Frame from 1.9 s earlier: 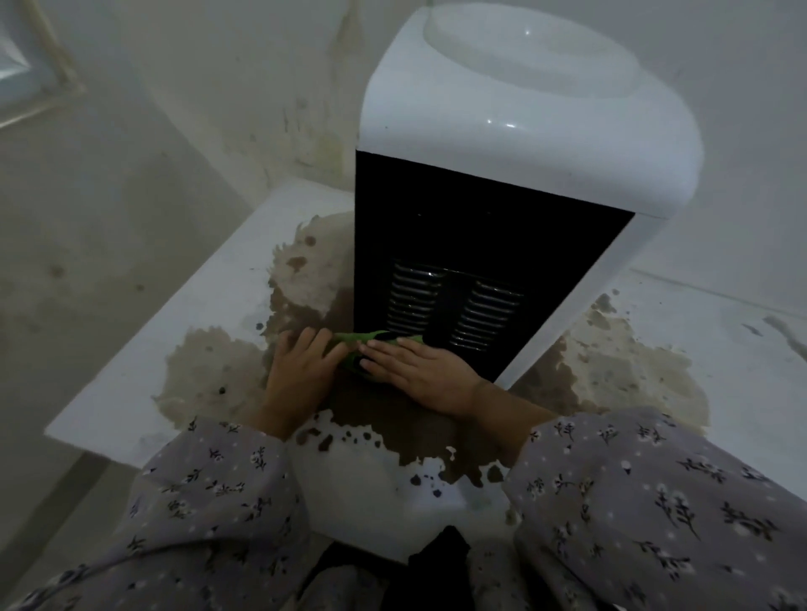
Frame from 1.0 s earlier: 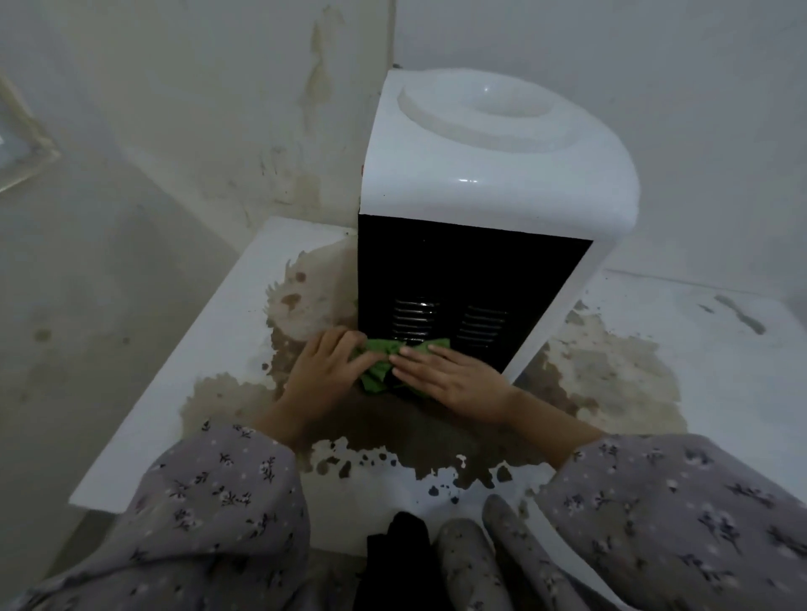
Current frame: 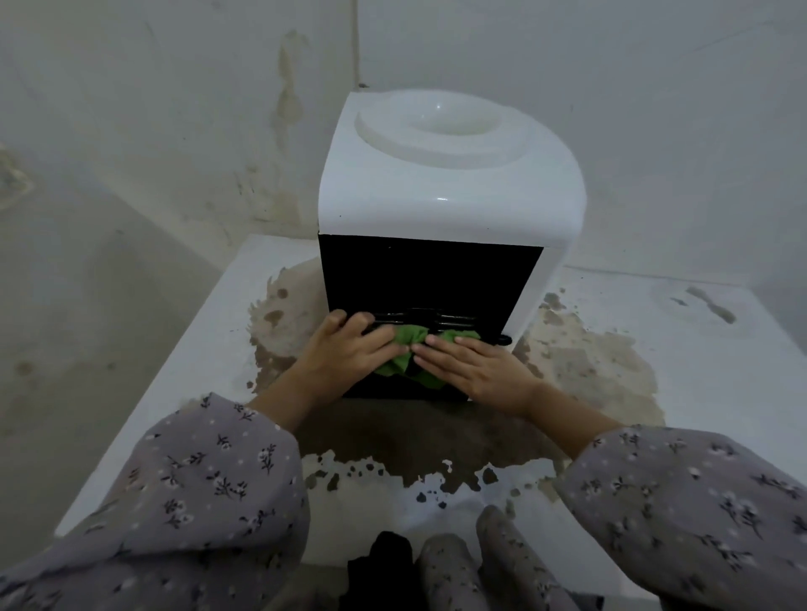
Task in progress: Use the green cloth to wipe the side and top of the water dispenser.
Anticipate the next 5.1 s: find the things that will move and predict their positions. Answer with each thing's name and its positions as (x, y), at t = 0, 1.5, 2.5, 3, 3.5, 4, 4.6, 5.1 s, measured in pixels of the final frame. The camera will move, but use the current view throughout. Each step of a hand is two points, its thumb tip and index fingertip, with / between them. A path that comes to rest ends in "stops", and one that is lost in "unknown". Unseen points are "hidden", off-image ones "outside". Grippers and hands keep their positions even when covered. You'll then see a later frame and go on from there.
green cloth: (414, 349) (423, 350) (377, 337) (370, 336) (344, 343) (381, 347) (411, 352) (399, 349)
left hand: (387, 336)/(397, 334) (424, 277)/(439, 198) (426, 275)/(442, 194) (426, 276)/(442, 194) (427, 277)/(441, 195) (412, 280)/(414, 215) (353, 326)/(331, 296) (380, 358)/(375, 330)
right hand: (454, 360)/(418, 347) (464, 352)/(458, 323) (408, 354)/(413, 321) (399, 353)/(406, 320) (381, 352)/(386, 321) (415, 363)/(423, 333) (432, 361)/(443, 340) (419, 358)/(427, 337)

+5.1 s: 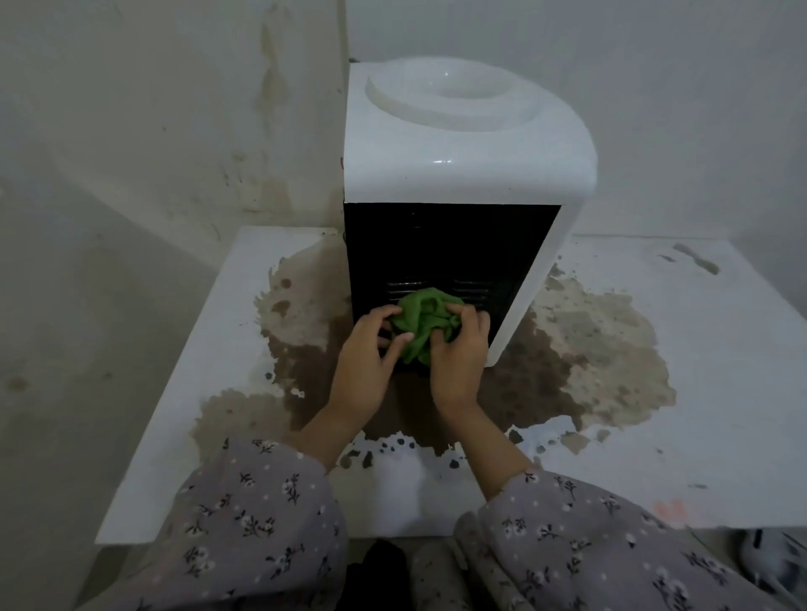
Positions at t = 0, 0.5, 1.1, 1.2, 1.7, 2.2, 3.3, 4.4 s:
green cloth: (424, 322) (391, 311) (379, 335) (384, 335) (405, 334) (431, 334) (363, 340) (360, 372)
left hand: (407, 333)/(399, 306) (381, 323)/(373, 309) (372, 344)/(364, 319) (377, 342)/(371, 319) (396, 340)/(393, 319) (424, 340)/(422, 321) (352, 347)/(351, 342) (352, 376)/(349, 373)
right hand: (443, 330)/(449, 309) (406, 322)/(398, 288) (391, 346)/(390, 308) (398, 344)/(396, 308) (420, 342)/(414, 308) (444, 346)/(447, 310) (388, 366)/(373, 315) (392, 394)/(370, 363)

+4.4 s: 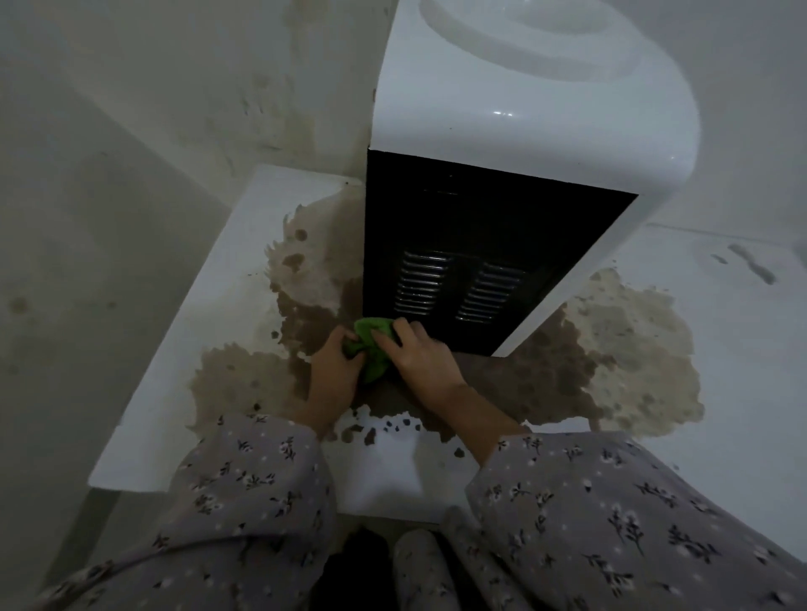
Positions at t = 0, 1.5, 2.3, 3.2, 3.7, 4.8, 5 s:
green cloth: (372, 345) (478, 315) (427, 306) (436, 342) (439, 338) (554, 286) (606, 230)
left hand: (363, 348)/(361, 345) (471, 290)/(473, 256) (459, 205)/(469, 213) (392, 246)/(390, 243) (426, 265)/(435, 266) (541, 264)/(520, 235) (611, 172)/(569, 142)
right hand: (403, 372)/(384, 337) (514, 244)/(493, 235) (429, 289)/(465, 270) (498, 274)/(520, 297) (417, 351)/(424, 319) (583, 232)/(568, 223) (654, 151)/(645, 137)

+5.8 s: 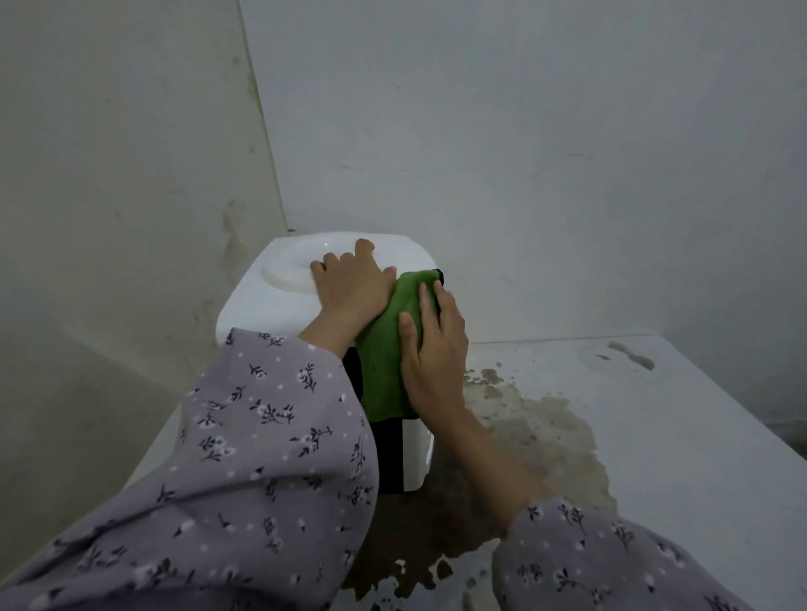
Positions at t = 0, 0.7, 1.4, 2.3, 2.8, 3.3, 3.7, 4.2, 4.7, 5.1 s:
green cloth: (393, 345) (290, 368) (376, 328) (372, 337) (430, 333) (408, 365) (359, 386) (294, 433) (316, 496) (351, 522)
white water dispenser: (340, 353) (317, 371) (330, 373) (356, 347) (353, 350) (352, 357) (351, 358) (355, 354) (355, 354) (360, 345)
left hand: (389, 261)/(366, 244) (331, 291)/(330, 284) (354, 265)/(353, 270) (375, 267)/(380, 260) (403, 266)/(377, 245) (391, 277)/(377, 256) (304, 289)/(311, 275) (238, 428)/(246, 416) (278, 506)/(280, 483) (314, 510)/(302, 503)
right hand: (405, 313)/(421, 282) (262, 380)/(306, 331) (377, 289)/(388, 275) (342, 352)/(361, 309) (412, 325)/(461, 309) (394, 362)/(436, 331) (324, 393)/(350, 351) (279, 449)/(255, 436) (312, 527)/(284, 516) (342, 540)/(312, 524)

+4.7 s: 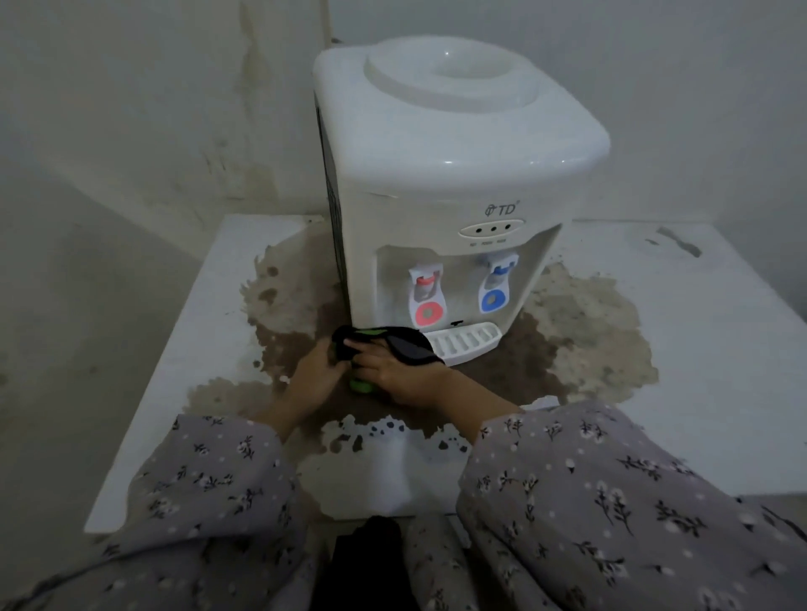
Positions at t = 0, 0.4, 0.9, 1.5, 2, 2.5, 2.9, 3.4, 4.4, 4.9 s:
green cloth: (385, 352) (417, 376) (508, 349) (517, 347) (476, 358) (472, 397) (450, 355) (454, 325) (442, 301) (484, 289)
white water dispenser: (448, 202) (449, 194) (456, 199) (454, 200) (430, 202) stops
left hand: (348, 358)/(344, 339) (382, 364)/(367, 358) (398, 320)/(380, 318) (416, 298)/(397, 274) (392, 279)/(357, 264) (411, 326)/(383, 308) (453, 346)/(443, 298) (454, 303)/(407, 280) (396, 227)/(443, 231) (441, 220)/(499, 221)
right hand: (383, 378)/(354, 368) (410, 390)/(378, 377) (508, 322)/(497, 307) (491, 292)/(486, 270) (458, 302)/(456, 278) (457, 355)/(446, 341) (468, 300)/(471, 288) (463, 262)/(475, 252) (532, 274)/(468, 310) (572, 261)/(525, 255)

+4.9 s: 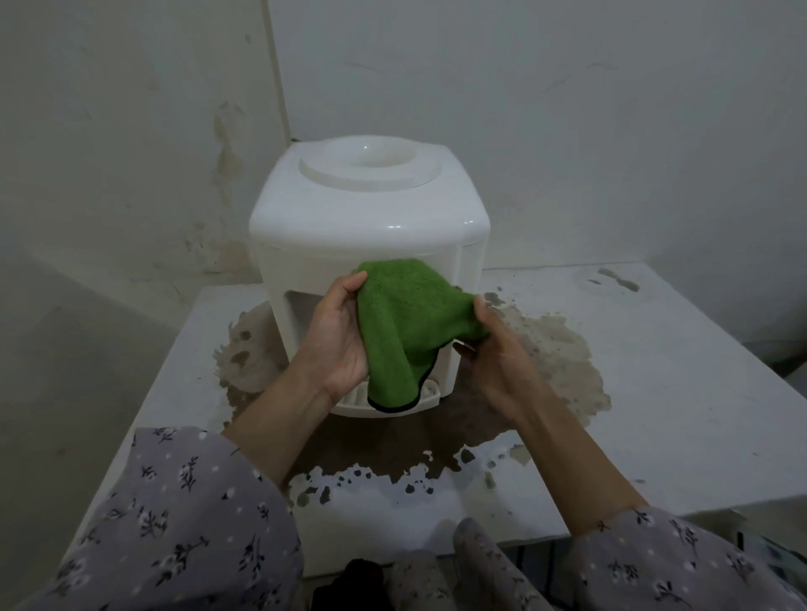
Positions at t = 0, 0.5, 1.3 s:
green cloth: (410, 328) (502, 319) (553, 356)
left hand: (367, 274)/(410, 271) (476, 262)/(516, 264) (515, 377)/(514, 368)
right hand: (472, 297)/(449, 297) (555, 289)/(519, 272) (587, 376)/(577, 366)

